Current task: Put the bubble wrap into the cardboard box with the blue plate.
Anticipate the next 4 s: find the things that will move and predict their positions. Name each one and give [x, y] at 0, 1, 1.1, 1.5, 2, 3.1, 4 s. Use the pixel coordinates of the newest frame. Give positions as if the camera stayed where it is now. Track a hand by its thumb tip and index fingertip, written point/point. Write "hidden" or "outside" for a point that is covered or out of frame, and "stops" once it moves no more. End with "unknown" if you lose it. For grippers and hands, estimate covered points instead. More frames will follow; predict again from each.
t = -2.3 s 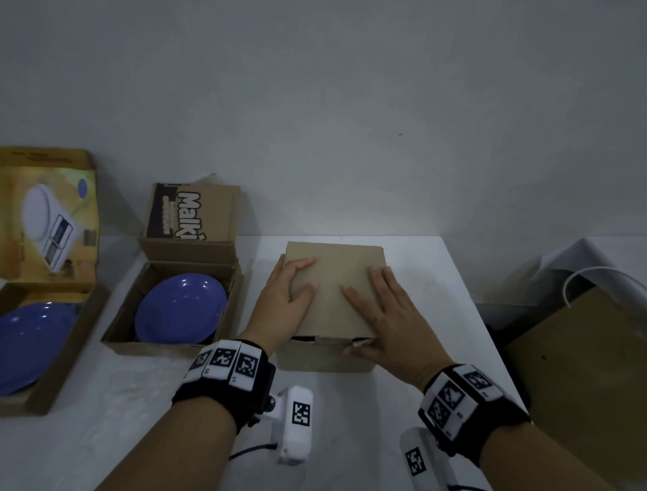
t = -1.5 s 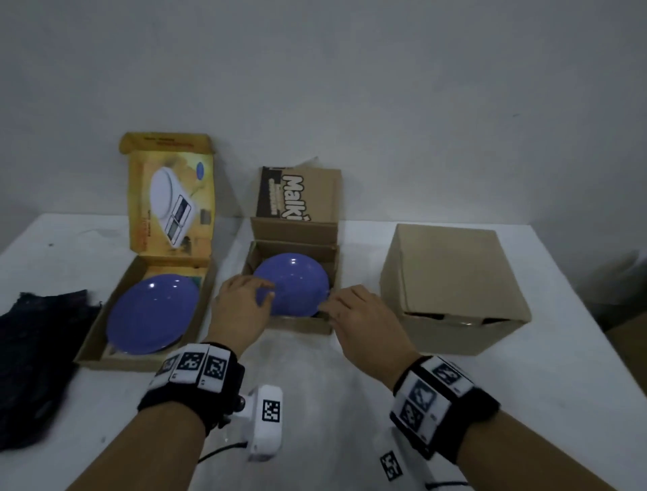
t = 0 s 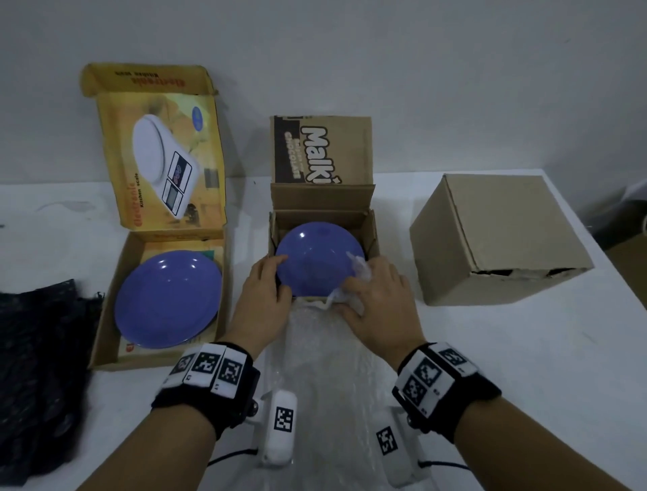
clear bubble wrap piece: [339, 299] [347, 279] [340, 289] [376, 263] [349, 275] [350, 292] [354, 277]
left hand: [285, 281]/[285, 254] [280, 268]/[280, 234] [281, 267]/[279, 233] [282, 266]/[280, 233] [285, 265]/[281, 234] [283, 270]/[281, 233] [284, 273]/[287, 242]
right hand: [332, 305]/[341, 286] [384, 245]/[372, 242] [353, 263]/[339, 233] [367, 256]/[366, 250] [363, 274]/[348, 257] [354, 282]/[332, 266] [358, 372]/[368, 357]

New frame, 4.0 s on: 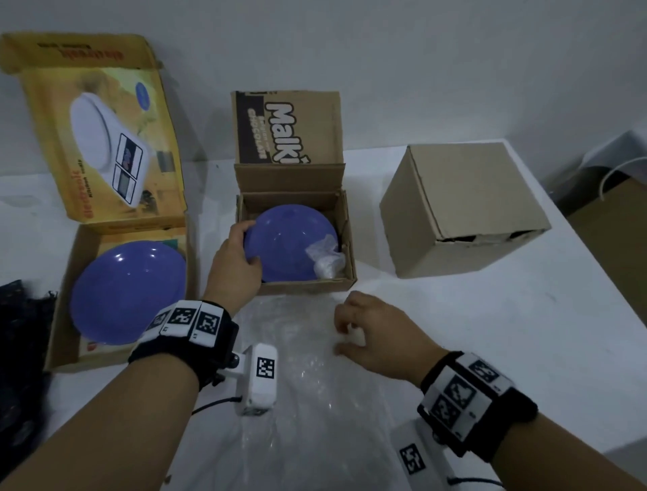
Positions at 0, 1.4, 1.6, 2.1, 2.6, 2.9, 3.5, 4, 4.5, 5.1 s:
clear bubble wrap piece: hidden [314, 182] [311, 188] [322, 194] [315, 200] [311, 204] [314, 208] stops
clear bubble wrap piece: hidden hidden hidden hidden hidden hidden hidden hidden [327, 293] [270, 243]
left hand: [254, 257]/[255, 225] [259, 253]/[244, 219] [260, 252]/[245, 218] [260, 251]/[244, 218] [261, 253]/[246, 219] [263, 249]/[249, 223] [262, 253]/[245, 218] [255, 249]/[234, 209] [249, 247]/[236, 216] [231, 232]/[232, 222]
right hand: [333, 347]/[342, 332] [333, 228]/[323, 196] [339, 223]/[331, 207] [306, 215]/[326, 186] [299, 226]/[306, 193] [330, 182]/[323, 178] [324, 212]/[325, 207] [317, 373]/[293, 327] [350, 243]/[349, 234] [269, 262]/[261, 255]

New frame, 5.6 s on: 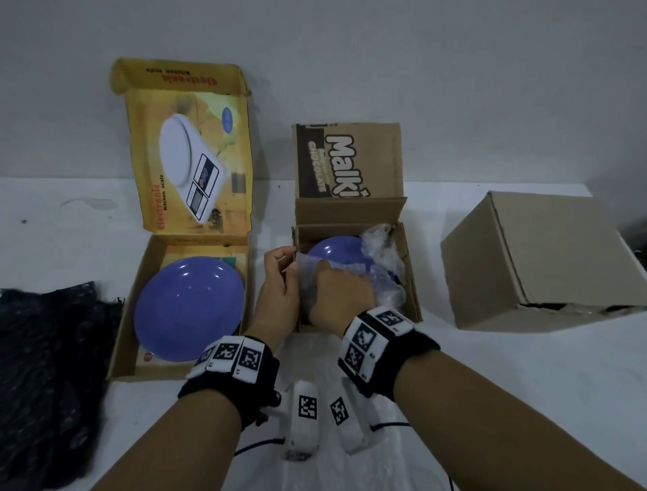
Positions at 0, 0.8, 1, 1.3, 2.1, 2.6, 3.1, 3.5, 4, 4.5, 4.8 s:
clear bubble wrap piece: [315, 277] [313, 284] [318, 289] [314, 289] [324, 293] stops
clear bubble wrap piece: hidden hidden hidden hidden hidden hidden [363, 235] [317, 236] [312, 242] [312, 248] [313, 252]
left hand: [293, 262]/[293, 248] [291, 262]/[292, 250] [289, 263]/[292, 249] [290, 263]/[292, 250] [295, 263]/[295, 237] [301, 269]/[294, 240] [303, 250]/[301, 232] [299, 254]/[296, 233] stops
right hand: [312, 299]/[320, 267] [308, 300]/[320, 259] [312, 308]/[316, 276] [306, 308]/[315, 271] [333, 315]/[331, 288] [361, 381]/[360, 370] [396, 242]/[384, 227] [324, 262]/[308, 240] [327, 268]/[313, 241] [311, 268]/[306, 259] [312, 291]/[305, 252]

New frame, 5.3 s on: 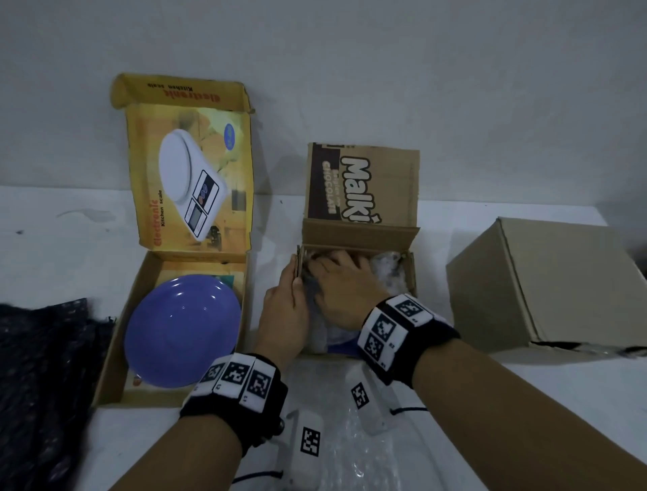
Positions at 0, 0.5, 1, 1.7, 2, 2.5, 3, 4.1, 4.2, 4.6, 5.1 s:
clear bubble wrap piece: [313, 271] [323, 270] [334, 281] [334, 281] [334, 281] hidden hidden hidden hidden hidden hidden
clear bubble wrap sheet: hidden hidden [349, 476] [390, 352] [395, 247] [348, 305] [344, 298] [338, 297] [337, 296] [343, 299] [346, 305]
left hand: [298, 275]/[297, 253] [298, 276]/[300, 253] [306, 291]/[305, 267] [305, 291]/[307, 270] [302, 293]/[308, 272] [302, 292]/[305, 268] [305, 292]/[305, 269] [301, 295]/[304, 271] [301, 294]/[304, 271] [323, 313]/[304, 276] [309, 319]/[304, 281]
right hand: [314, 287]/[306, 263] [314, 326]/[316, 270] [363, 372]/[360, 381] [421, 326]/[411, 299] [409, 307]/[393, 277] [335, 341]/[329, 270] [328, 325]/[328, 268] [340, 339]/[349, 262] [336, 346]/[346, 270] [338, 341]/[326, 269] [363, 353]/[348, 258]

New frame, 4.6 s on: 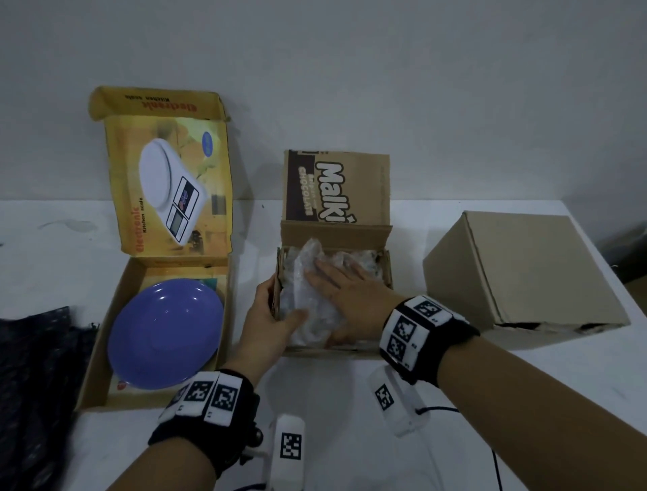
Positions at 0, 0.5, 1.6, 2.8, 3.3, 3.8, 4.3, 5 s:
flat Malkist cardboard box: [335, 296] [335, 296] [335, 296] [334, 297] [336, 309] stops
clear bubble wrap sheet: [321, 294] [325, 300] [336, 304] [332, 307] hidden hidden hidden hidden
left hand: [304, 309]/[285, 275] [291, 316]/[285, 279] [330, 308]/[309, 257] [268, 239]/[276, 223] [295, 293]/[279, 254] [310, 307]/[295, 264] stops
right hand: [319, 335]/[305, 266] [343, 345]/[327, 255] [354, 340]/[351, 263] [405, 217]/[379, 223] [378, 297]/[374, 267] [377, 319]/[402, 309] [352, 364]/[361, 358] [337, 384]/[364, 344]

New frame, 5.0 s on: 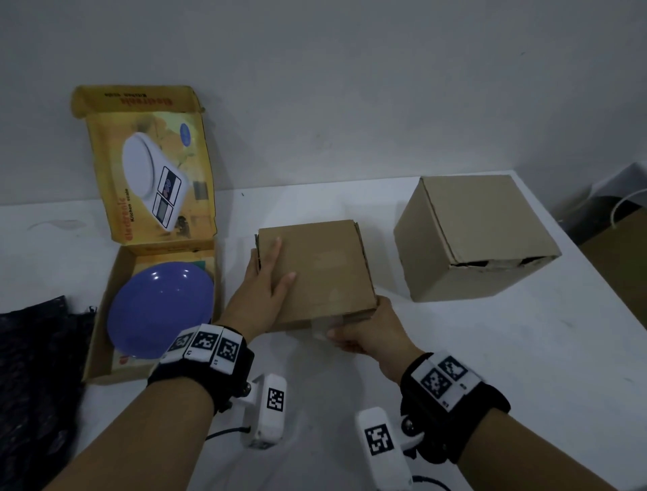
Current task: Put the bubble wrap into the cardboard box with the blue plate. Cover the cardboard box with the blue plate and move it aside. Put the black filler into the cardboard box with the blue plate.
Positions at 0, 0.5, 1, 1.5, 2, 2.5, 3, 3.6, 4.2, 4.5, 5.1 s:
stack of black filler sheets: [40, 387] [40, 387] [40, 387] [40, 387] [40, 387] [40, 387] [19, 396] [120, 474] [169, 455] stops
small black filler piece: hidden hidden hidden hidden hidden hidden hidden hidden [161, 363] [195, 309] [218, 307]
left hand: [294, 270]/[278, 235] [293, 271]/[278, 235] [296, 271]/[281, 233] [293, 270]/[262, 234] [148, 282]/[148, 259] [86, 328]/[103, 297] outside [13, 328]/[27, 308] [121, 325]/[125, 290] [118, 324]/[125, 293] [117, 300]/[121, 266]
right hand: [321, 335]/[345, 305] [320, 318]/[381, 267] [306, 320]/[333, 248] [308, 332]/[326, 269] [246, 307]/[254, 266] [163, 349]/[170, 346] outside/[47, 320] [115, 433]/[105, 398] [191, 358]/[174, 342] [202, 295]/[210, 305] [225, 296]/[217, 288]

